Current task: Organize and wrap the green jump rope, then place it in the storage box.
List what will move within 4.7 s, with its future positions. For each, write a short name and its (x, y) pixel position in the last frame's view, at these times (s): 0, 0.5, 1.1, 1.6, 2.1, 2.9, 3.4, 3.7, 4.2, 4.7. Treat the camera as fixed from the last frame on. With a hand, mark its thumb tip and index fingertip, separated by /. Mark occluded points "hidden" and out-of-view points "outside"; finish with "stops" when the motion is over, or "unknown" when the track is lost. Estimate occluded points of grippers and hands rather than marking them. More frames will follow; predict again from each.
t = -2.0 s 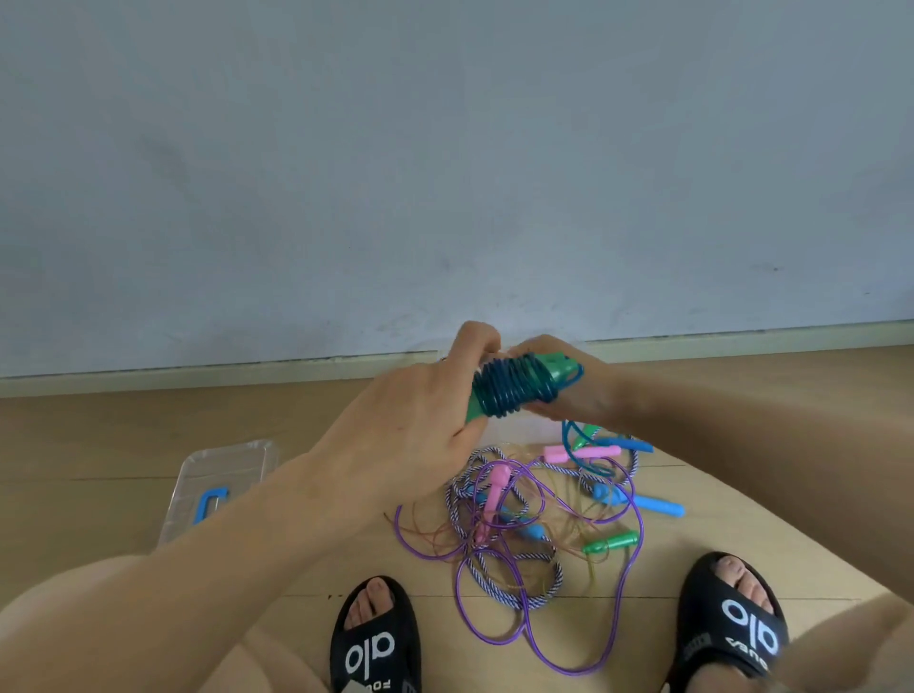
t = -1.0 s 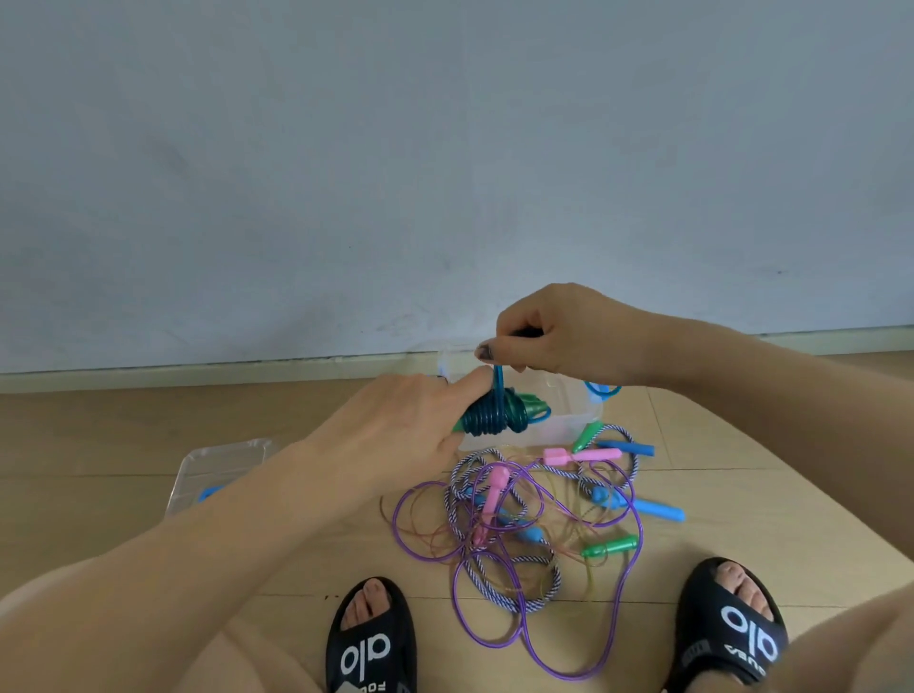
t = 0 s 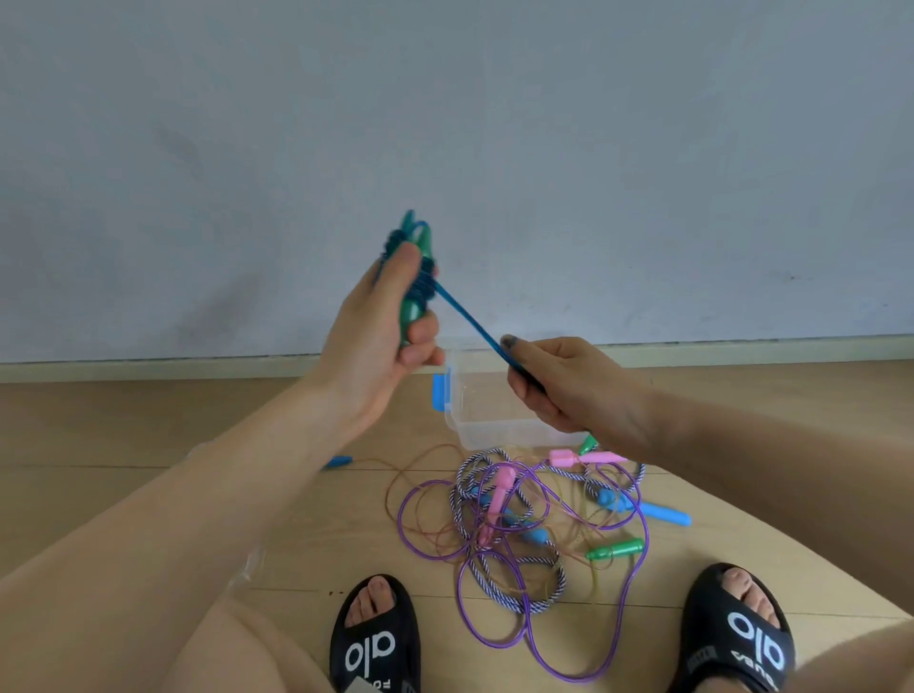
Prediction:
jump rope with green handles and teal cord: (411, 274) (412, 314) (501, 390) (482, 349) (463, 340) (470, 351) (489, 363) (485, 359) (473, 348) (480, 353)
left hand: (417, 248)/(441, 277) (437, 319)/(420, 328) (528, 403)/(499, 382) (512, 360)/(493, 355) (483, 328)/(481, 333) (483, 324)/(485, 334) (550, 357)/(519, 366) (537, 372)/(523, 362) (510, 350)/(486, 360) (523, 361)/(495, 363)
right hand: (503, 336)/(520, 388) (497, 358)/(525, 395) (492, 301)/(530, 337) (506, 346)/(534, 373) (522, 344)/(511, 365) (522, 329)/(535, 344) (527, 315)/(524, 328) (513, 334)/(511, 343) (542, 302)/(536, 310) (509, 335)/(500, 324)

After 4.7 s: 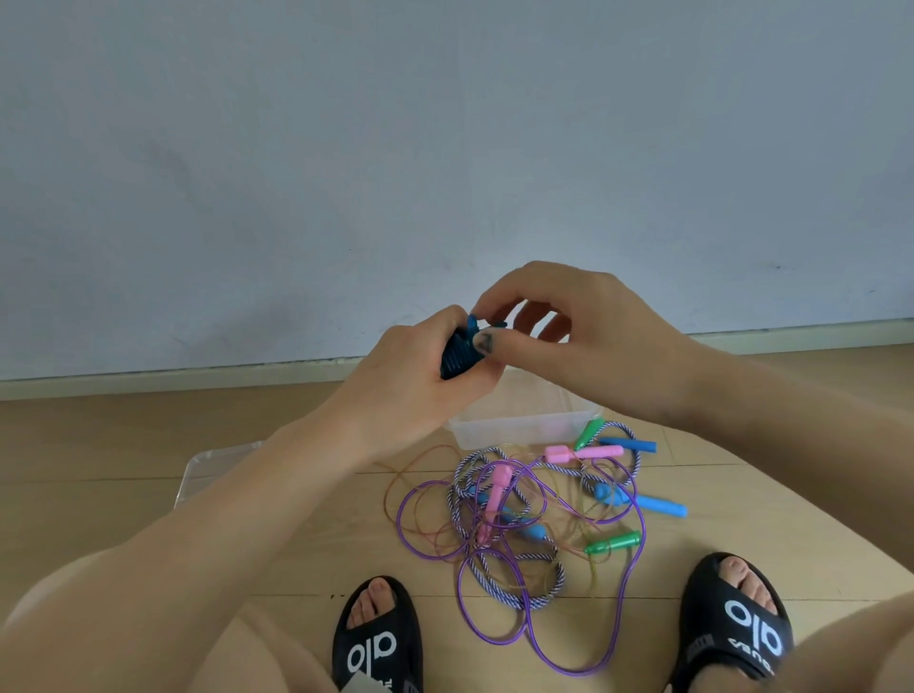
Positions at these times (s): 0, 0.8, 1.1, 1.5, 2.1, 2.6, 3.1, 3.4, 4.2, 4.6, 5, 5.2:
jump rope with green handles and teal cord: (460, 350) (456, 328) (462, 331) (463, 334) (471, 366) (489, 368) (491, 373) (488, 369) (487, 372) (483, 362) (473, 357) (472, 362)
left hand: (503, 357)/(476, 359) (499, 331)/(468, 329) (502, 331)/(475, 327) (504, 337)/(477, 332) (508, 385)/(492, 373) (539, 378)/(518, 374) (529, 354)/(524, 369) (512, 345)/(502, 372) (516, 344)/(511, 335) (504, 336)/(503, 330) (485, 340)/(484, 334) (489, 333)/(484, 332)
right hand: (486, 331)/(477, 321) (508, 296)/(496, 304) (514, 302)/(504, 308) (506, 306)/(512, 307) (506, 357)/(513, 354) (519, 353)/(539, 371) (519, 336)/(522, 361) (521, 319)/(509, 352) (529, 344)/(522, 343) (529, 350)/(516, 335) (511, 350)/(497, 338) (513, 350)/(500, 338)

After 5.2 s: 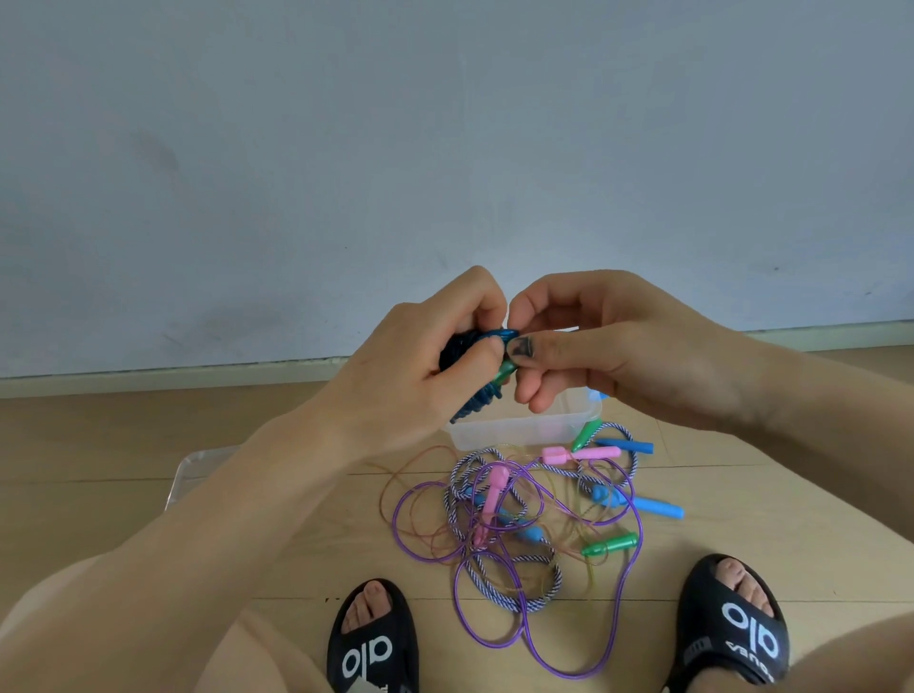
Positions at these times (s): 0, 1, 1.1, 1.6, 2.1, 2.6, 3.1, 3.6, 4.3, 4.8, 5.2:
jump rope with green handles and teal cord: (474, 367) (475, 342) (481, 345) (489, 346) (484, 341) (482, 336) (471, 342) (476, 326) (474, 327) (485, 330) (482, 333)
left hand: (492, 337)/(486, 337) (479, 308)/(469, 312) (454, 297)/(459, 307) (457, 302)/(470, 306) (494, 334)/(479, 313) (501, 313)/(482, 303) (485, 308)/(469, 294) (488, 313)/(473, 297) (487, 297)/(470, 290) (540, 346)/(484, 294) (529, 330)/(487, 295)
right hand: (516, 355)/(502, 343) (527, 331)/(512, 309) (532, 327)/(516, 313) (511, 327)/(513, 317) (510, 325)/(520, 309) (528, 313)/(533, 304) (523, 324)/(508, 288) (540, 304)/(535, 283) (524, 297)/(536, 282) (530, 282)/(538, 278) (535, 291)/(521, 279)

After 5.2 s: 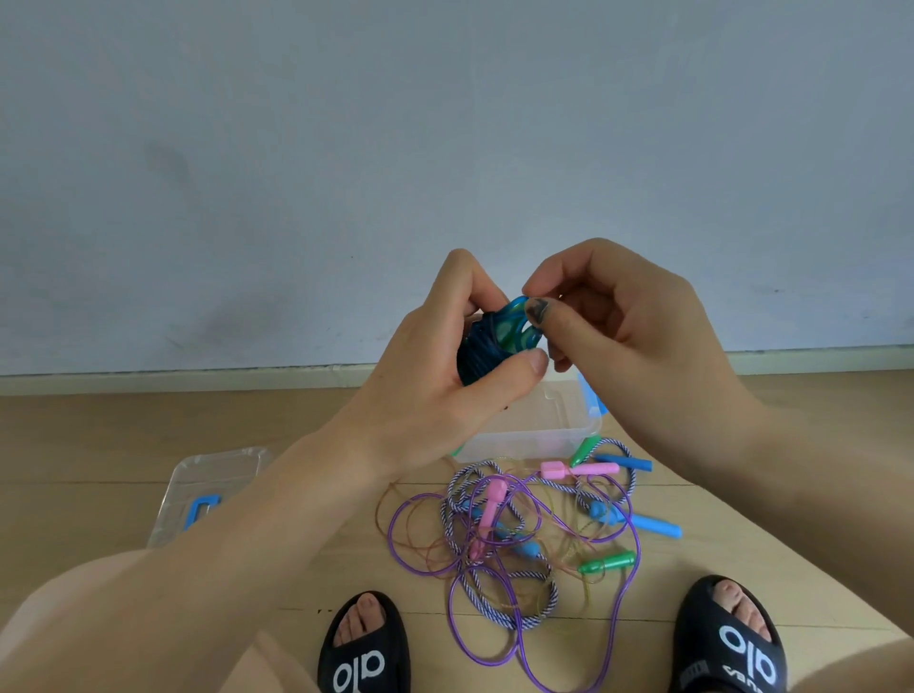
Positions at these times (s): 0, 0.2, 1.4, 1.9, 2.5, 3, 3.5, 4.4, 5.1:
jump rope with green handles and teal cord: (490, 350) (490, 352) (482, 346) (477, 347) (481, 351) (482, 355) (477, 352) (474, 342) (469, 337)
left hand: (536, 349)/(496, 313) (521, 343)/(493, 309) (509, 354)/(481, 305) (500, 355)/(477, 312) (502, 362)/(485, 313) (504, 367)/(486, 318) (497, 365)/(479, 315) (497, 339)/(478, 312) (486, 321)/(476, 301)
right hand: (543, 310)/(530, 298) (543, 306)/(526, 295) (537, 340)/(547, 324) (528, 339)/(544, 329) (535, 340)/(553, 325) (530, 340)/(559, 321) (528, 348)/(553, 322) (530, 335)/(570, 321) (526, 322)/(567, 311)

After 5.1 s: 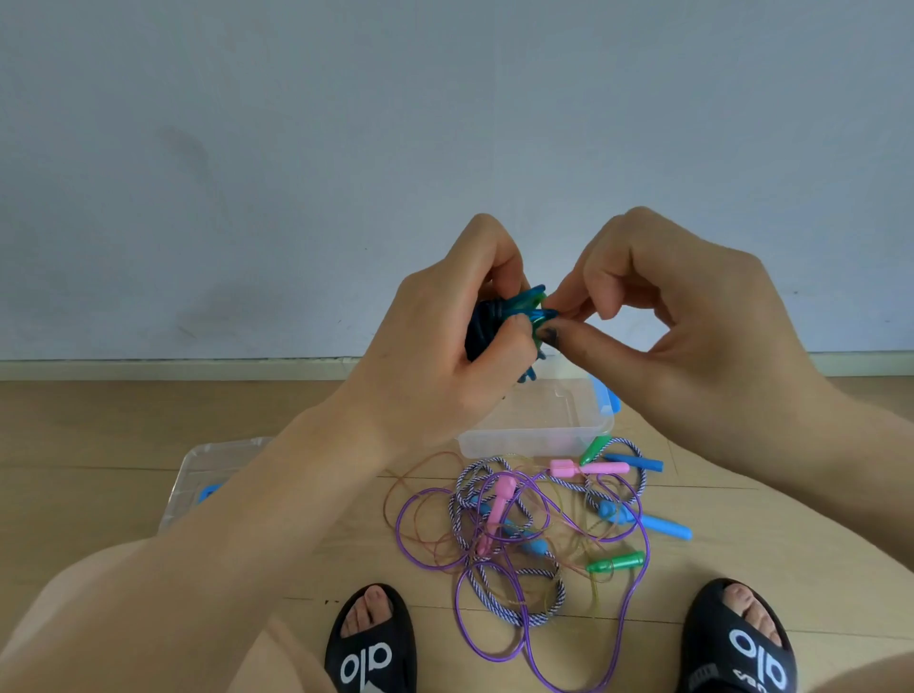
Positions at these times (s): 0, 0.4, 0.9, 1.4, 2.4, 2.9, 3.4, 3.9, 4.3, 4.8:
jump rope with green handles and teal cord: (497, 332) (500, 337) (493, 323) (490, 343) (496, 371) (494, 378) (492, 373) (485, 370) (484, 369) (483, 358)
left hand: (513, 316)/(504, 294) (518, 329)/(508, 303) (518, 312)/(499, 292) (505, 299)/(486, 287) (519, 312)/(502, 314) (517, 324)/(510, 322) (509, 325)/(511, 319) (507, 316)/(499, 315) (515, 302)/(506, 312) (510, 290)/(504, 300)
right hand: (556, 318)/(603, 306) (565, 322)/(603, 308) (553, 342)/(580, 321) (568, 298)/(589, 282) (548, 312)/(591, 278) (548, 318)/(595, 268) (548, 317)/(589, 272) (542, 310)/(565, 274) (541, 318)/(553, 282) (537, 303)/(533, 282)

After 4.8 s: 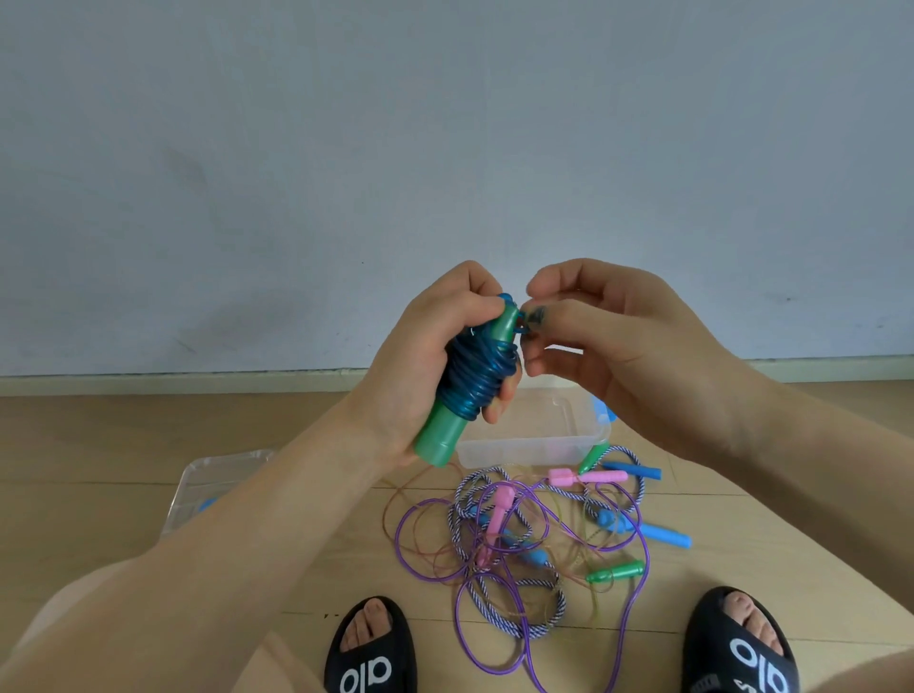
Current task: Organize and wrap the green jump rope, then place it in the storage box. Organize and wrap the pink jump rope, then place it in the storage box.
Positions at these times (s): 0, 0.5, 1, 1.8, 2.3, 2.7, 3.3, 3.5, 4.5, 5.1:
jump rope with green handles and teal cord: (474, 373) (469, 368) (492, 361) (504, 345) (491, 336) (551, 372) (516, 374) (506, 384) (478, 419) (478, 419)
left hand: (499, 307)/(494, 317) (500, 293)/(495, 322) (533, 351)/(510, 311) (518, 309)/(517, 340) (497, 270)/(526, 334) (556, 310)/(575, 357) (475, 360)/(477, 369) (454, 392)/(437, 379) (459, 399)/(458, 396) (479, 468)/(481, 462)
right hand: (526, 319)/(522, 299) (521, 322)/(509, 313) (550, 320)/(521, 317) (546, 306)/(535, 310) (550, 299)/(538, 299) (602, 337)/(590, 338) (509, 375)/(514, 373) (503, 388)/(506, 385) (518, 407)/(524, 416) (528, 490)/(527, 491)

